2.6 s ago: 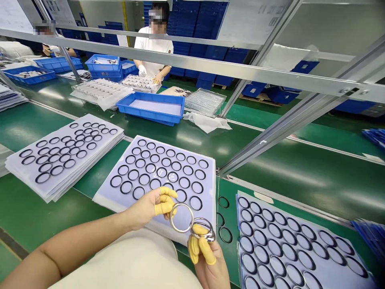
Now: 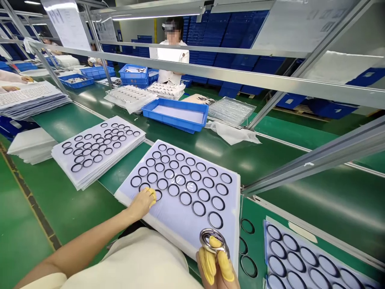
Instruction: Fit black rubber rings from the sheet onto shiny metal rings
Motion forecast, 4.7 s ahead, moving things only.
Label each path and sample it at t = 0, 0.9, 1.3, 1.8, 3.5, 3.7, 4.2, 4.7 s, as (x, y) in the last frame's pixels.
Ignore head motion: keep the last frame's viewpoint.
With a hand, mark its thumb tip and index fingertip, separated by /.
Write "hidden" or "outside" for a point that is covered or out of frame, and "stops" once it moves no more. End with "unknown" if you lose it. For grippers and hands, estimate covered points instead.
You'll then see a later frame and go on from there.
first stack of shiny metal rings: (214, 242) (205, 242) (205, 234) hidden hidden (195, 231) (201, 241) (197, 251)
black and silver ring: (145, 189) (195, 240) hidden hidden hidden hidden hidden hidden
black and silver ring: (136, 181) (136, 181) (136, 181) (152, 194) hidden hidden hidden hidden
black and silver ring: (136, 182) (136, 182) (136, 182) (136, 182) (152, 187) (178, 215) hidden hidden
left hand: (156, 199)/(156, 203) (190, 221)/(185, 230) (170, 206)/(170, 207) (155, 195)/(153, 198) (147, 184)/(148, 190) (169, 202)/(170, 211) (194, 221)/(188, 227) (200, 247)/(216, 227)
right hand: (221, 247)/(210, 246) (206, 252)/(195, 250) (209, 246)/(203, 254) unknown

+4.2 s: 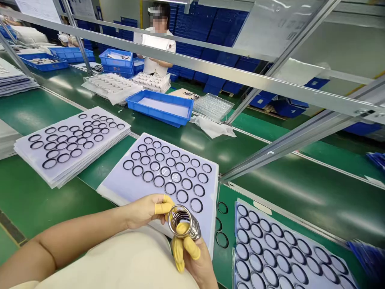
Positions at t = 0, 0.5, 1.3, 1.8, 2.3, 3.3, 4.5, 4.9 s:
first stack of shiny metal rings: (183, 222) (180, 231) (192, 223) (193, 227) (194, 234) (190, 230) (199, 239) (202, 244)
left hand: (178, 205)/(172, 212) (182, 227)/(196, 208) (172, 203)/(174, 211) (183, 236)/(171, 250) (184, 214)/(183, 251) (191, 228)/(191, 240) (171, 263)/(182, 261) (188, 226)/(194, 254)
right hand: (186, 238)/(174, 236) (160, 248)/(156, 241) (171, 231)/(165, 223) (168, 270)/(167, 214) (179, 286)/(186, 204) (180, 262)/(176, 224) (166, 266)/(171, 216) (179, 287)/(182, 210)

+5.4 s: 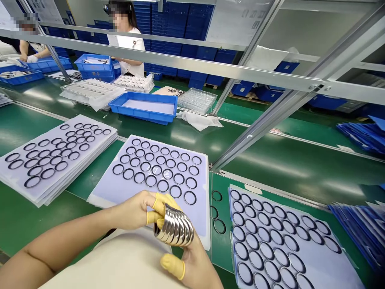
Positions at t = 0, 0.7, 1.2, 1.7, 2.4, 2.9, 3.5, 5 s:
first stack of shiny metal rings: (174, 226) (177, 225) (179, 229) (181, 219) (190, 223) (184, 221) (184, 216) (172, 204)
left hand: (171, 222)/(168, 233) (176, 226)/(168, 226) (177, 220)/(179, 230) (173, 215)/(174, 224) (163, 246)/(176, 242) (182, 217)/(178, 222) (174, 205)/(176, 215) (169, 203)/(166, 210)
right hand: (162, 262)/(157, 223) (169, 283)/(157, 243) (165, 274)/(155, 242) (170, 246)/(157, 227) (183, 284)/(176, 199) (168, 252)/(173, 197) (177, 245)/(162, 224) (180, 221)/(172, 204)

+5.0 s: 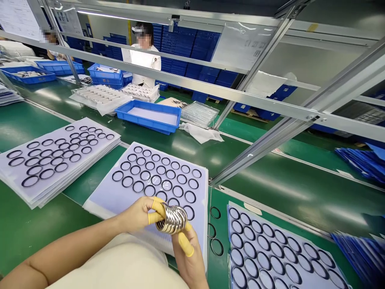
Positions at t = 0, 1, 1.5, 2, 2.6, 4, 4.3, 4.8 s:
first stack of shiny metal rings: (171, 219) (143, 200) (145, 205) (148, 208) (144, 218) (129, 204) (116, 198) hidden
black and silver ring: hidden (158, 218) (170, 227) stops
left hand: (168, 218)/(165, 225) (143, 202)/(143, 204) (145, 207)/(143, 209) (146, 210)/(147, 213) (140, 218)/(141, 225) (114, 199)/(121, 193) (107, 196)/(113, 189) (92, 194)/(98, 187)
right hand: (179, 238)/(172, 218) (162, 225)/(157, 221) (181, 238)/(181, 231) (156, 232)/(153, 231) (148, 229)/(145, 229) (125, 207)/(125, 203) (113, 203)/(113, 199) (97, 198)/(98, 192)

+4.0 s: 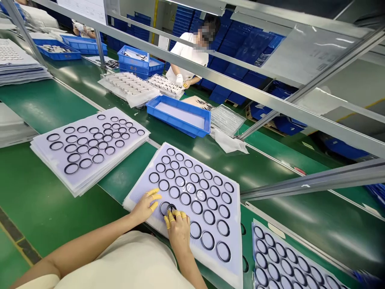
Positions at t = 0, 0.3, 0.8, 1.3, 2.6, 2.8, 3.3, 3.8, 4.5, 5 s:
first stack of shiny metal rings: (171, 211) (156, 202) hidden hidden hidden hidden hidden hidden hidden hidden
second stack of shiny metal rings: hidden hidden hidden hidden hidden hidden hidden hidden (265, 284) (262, 276)
black and silver ring: hidden hidden hidden (154, 200) (165, 207) stops
black and silver ring: (223, 228) (223, 228) (223, 228) (223, 228) (230, 228) (245, 239) (256, 272) (261, 274) hidden hidden
black and silver ring: (209, 217) (209, 217) (209, 217) (209, 217) (212, 217) (215, 214) (236, 273) (236, 271) hidden hidden
left hand: (155, 202)/(161, 198) (147, 198)/(152, 192) (133, 194)/(138, 188) (140, 200)/(145, 200) (216, 222)/(217, 225) (223, 218)/(226, 217) (271, 280)/(246, 277) (260, 266)/(250, 271) (267, 274)/(257, 252) (249, 250)/(241, 236)
right hand: (167, 214)/(166, 209) (154, 207)/(153, 202) (138, 199)/(139, 193) (155, 207)/(151, 207) (234, 235)/(230, 236) (263, 250)/(249, 245) outside/(276, 285) outside outside outside

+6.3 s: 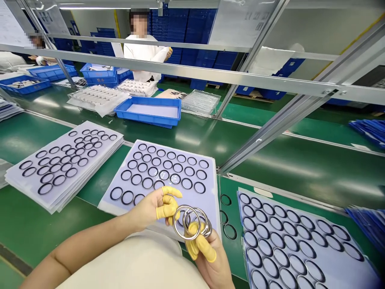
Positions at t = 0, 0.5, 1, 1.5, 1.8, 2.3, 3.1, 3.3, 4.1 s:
second stack of shiny metal rings: (197, 223) (196, 226) (200, 223) (193, 224) (193, 223) (196, 227) (184, 218) (183, 218) (186, 215)
black and silver ring: (159, 185) (159, 185) (164, 186) (178, 220) (182, 231) hidden hidden hidden hidden
black and silver ring: (147, 183) (147, 183) (147, 183) (147, 183) (147, 183) (146, 184) (175, 215) hidden hidden
black and silver ring: (137, 179) (137, 179) (137, 179) (137, 179) (137, 179) (137, 179) (137, 179) (137, 179) (155, 182)
left hand: (177, 208)/(179, 199) (174, 200)/(176, 191) (163, 191)/(165, 191) (171, 203)/(173, 197) (176, 221)/(178, 212) (153, 187)/(152, 186) (168, 199)/(173, 194) (172, 200)/(175, 196) (147, 181)/(148, 181)
right hand: (199, 237)/(190, 236) (205, 243)/(192, 236) (206, 231)/(200, 225) (195, 233)/(187, 232) (194, 238)/(187, 237) (205, 237)/(200, 231) (189, 229)/(180, 235) (189, 229)/(180, 235) (191, 221)/(187, 226)

